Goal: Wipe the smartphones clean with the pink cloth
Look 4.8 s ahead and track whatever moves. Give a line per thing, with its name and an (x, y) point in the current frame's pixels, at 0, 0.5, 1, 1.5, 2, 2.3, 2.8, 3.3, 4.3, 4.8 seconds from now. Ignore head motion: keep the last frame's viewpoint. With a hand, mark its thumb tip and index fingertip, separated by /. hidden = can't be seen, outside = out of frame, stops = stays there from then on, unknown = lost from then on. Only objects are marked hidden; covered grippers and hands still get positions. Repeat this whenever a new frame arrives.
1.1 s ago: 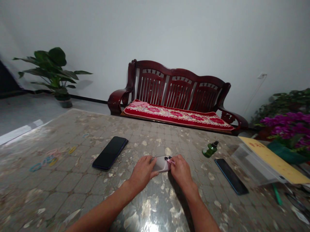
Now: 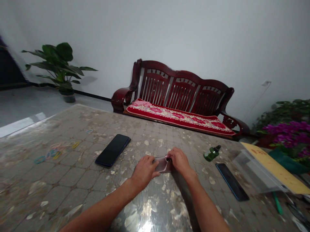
small pink cloth: (169, 153) (159, 158) (172, 154) (171, 158) (171, 158) (172, 158) (175, 158) (172, 167) (169, 169) (163, 165)
left hand: (158, 174)/(158, 165) (159, 174)/(158, 163) (159, 173)/(156, 167) (159, 174)/(156, 167) (158, 175)/(156, 167) (159, 175)/(156, 167) (157, 175)/(156, 167) (150, 173)/(156, 165) (147, 174)/(158, 167) (149, 171)/(157, 167)
right hand: (170, 155)/(167, 158) (163, 157)/(159, 160) (173, 154)/(172, 156) (171, 159)/(170, 161) (169, 157)/(169, 159) (172, 158)/(171, 160) (175, 158)/(173, 159) (176, 169)/(171, 169) (172, 169)/(166, 170) (167, 167)/(161, 168)

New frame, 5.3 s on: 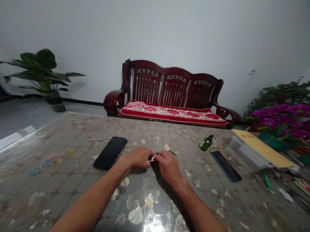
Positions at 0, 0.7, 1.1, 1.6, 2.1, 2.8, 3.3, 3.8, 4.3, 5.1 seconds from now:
silver-backed smartphone: (156, 157) (157, 156) (161, 156) (161, 154) (156, 154) (165, 162) stops
small pink cloth: (154, 158) (158, 157) (177, 153) (176, 148) (176, 150) (171, 151) (172, 149) (164, 149) (160, 150) (159, 148)
left hand: (148, 164)/(153, 162) (147, 164)/(153, 162) (148, 165)/(155, 161) (150, 160)/(156, 160) (150, 155)/(151, 152) (157, 177)/(163, 163) (161, 180)/(166, 168) (164, 178)/(166, 168) (162, 176)/(165, 167) (162, 176)/(165, 167)
right hand: (158, 158)/(154, 159) (162, 158)/(157, 159) (176, 152)/(175, 153) (174, 146)/(173, 146) (176, 146)/(174, 146) (169, 150)/(167, 148) (170, 146)/(168, 147) (165, 148)/(163, 149) (161, 150)/(158, 152) (161, 148)/(157, 150)

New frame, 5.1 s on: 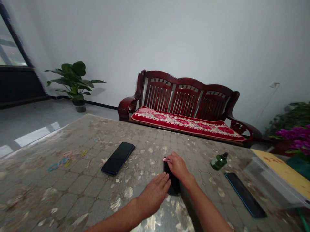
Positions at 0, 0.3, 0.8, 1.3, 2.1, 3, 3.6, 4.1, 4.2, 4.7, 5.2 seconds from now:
silver-backed smartphone: (171, 177) (171, 175) (171, 175) (171, 175) (172, 176) (171, 178) (171, 177) (169, 173) (168, 173) (167, 173) (165, 174)
small pink cloth: (166, 159) (168, 158) (170, 158) (171, 159) (170, 168) (171, 175) (188, 170) (184, 166) (183, 166) (175, 168) (174, 164)
left hand: (167, 192)/(171, 182) (167, 192)/(171, 182) (166, 193)/(171, 183) (164, 193)/(171, 183) (166, 193)/(171, 186) (165, 166)/(172, 162) (159, 172)/(172, 160) (162, 185)/(161, 170) (160, 187)/(161, 170) stops
right hand: (168, 160)/(164, 161) (168, 159)/(167, 162) (172, 158)/(169, 160) (174, 160)/(170, 162) (172, 168)/(168, 169) (172, 175)/(169, 176) (187, 168)/(186, 166) (183, 164)/(181, 166) (183, 164)/(180, 167) (176, 168)/(174, 171) (175, 165)/(172, 167)

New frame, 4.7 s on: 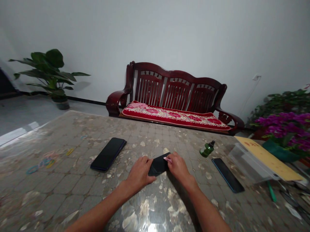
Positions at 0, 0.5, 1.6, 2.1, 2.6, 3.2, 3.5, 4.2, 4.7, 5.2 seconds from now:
small pink cloth: (167, 159) (165, 156) (163, 160) (169, 160) (165, 153) (155, 159) (163, 153) (159, 159) (163, 166) (160, 166)
right hand: (168, 159)/(166, 162) (166, 156)/(164, 158) (165, 161)/(161, 162) (170, 161)/(166, 161) (168, 154)/(164, 156) (159, 159)/(155, 161) (166, 153)/(163, 155) (164, 159)/(159, 161) (167, 166)/(162, 168) (166, 167)/(160, 169)

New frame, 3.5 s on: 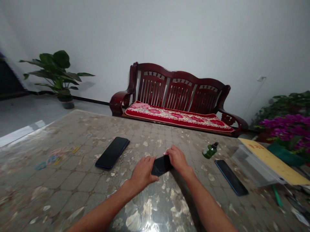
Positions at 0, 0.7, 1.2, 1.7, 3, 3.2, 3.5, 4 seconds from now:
small pink cloth: (166, 153) (162, 159) (166, 166) (163, 167) (168, 157) (169, 157) (180, 154) (181, 157)
left hand: (156, 179)/(156, 160) (157, 177)/(156, 162) (156, 177)/(156, 163) (156, 176)/(156, 164) (157, 166)/(155, 165) (156, 167)/(155, 165) (156, 175)/(157, 165) (153, 174)/(158, 162)
right hand: (169, 153)/(165, 156) (166, 159)/(162, 161) (170, 167)/(165, 168) (169, 167)/(163, 169) (170, 161)/(164, 158) (173, 160)/(167, 157) (182, 154)/(178, 155) (166, 175)/(162, 156)

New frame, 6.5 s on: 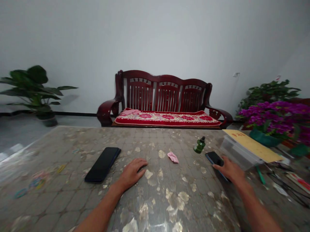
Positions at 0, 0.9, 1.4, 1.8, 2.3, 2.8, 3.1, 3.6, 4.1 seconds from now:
small pink cloth: (173, 157) (170, 157) (172, 156) (174, 155) (179, 154) (173, 157) (172, 156) (169, 157) (167, 160)
purple-backed smartphone: (104, 164) (105, 163) (99, 159) (93, 160) (141, 166) (153, 163) (157, 168) (155, 171) (154, 172)
left hand: (143, 170)/(148, 165) (105, 172)/(104, 157) (95, 164)/(101, 156) (93, 158)/(95, 157) (141, 164)/(140, 165) (151, 168)/(153, 165) (153, 173)/(157, 169) (151, 180)/(153, 169) (153, 179)/(153, 166)
right hand: (214, 163)/(220, 157) (169, 159)/(168, 153) (172, 157)/(169, 155) (173, 156)/(170, 154) (175, 152)/(172, 152) (169, 154)/(165, 154) (168, 152)/(164, 155) (163, 155)/(161, 156) (162, 158)/(160, 158)

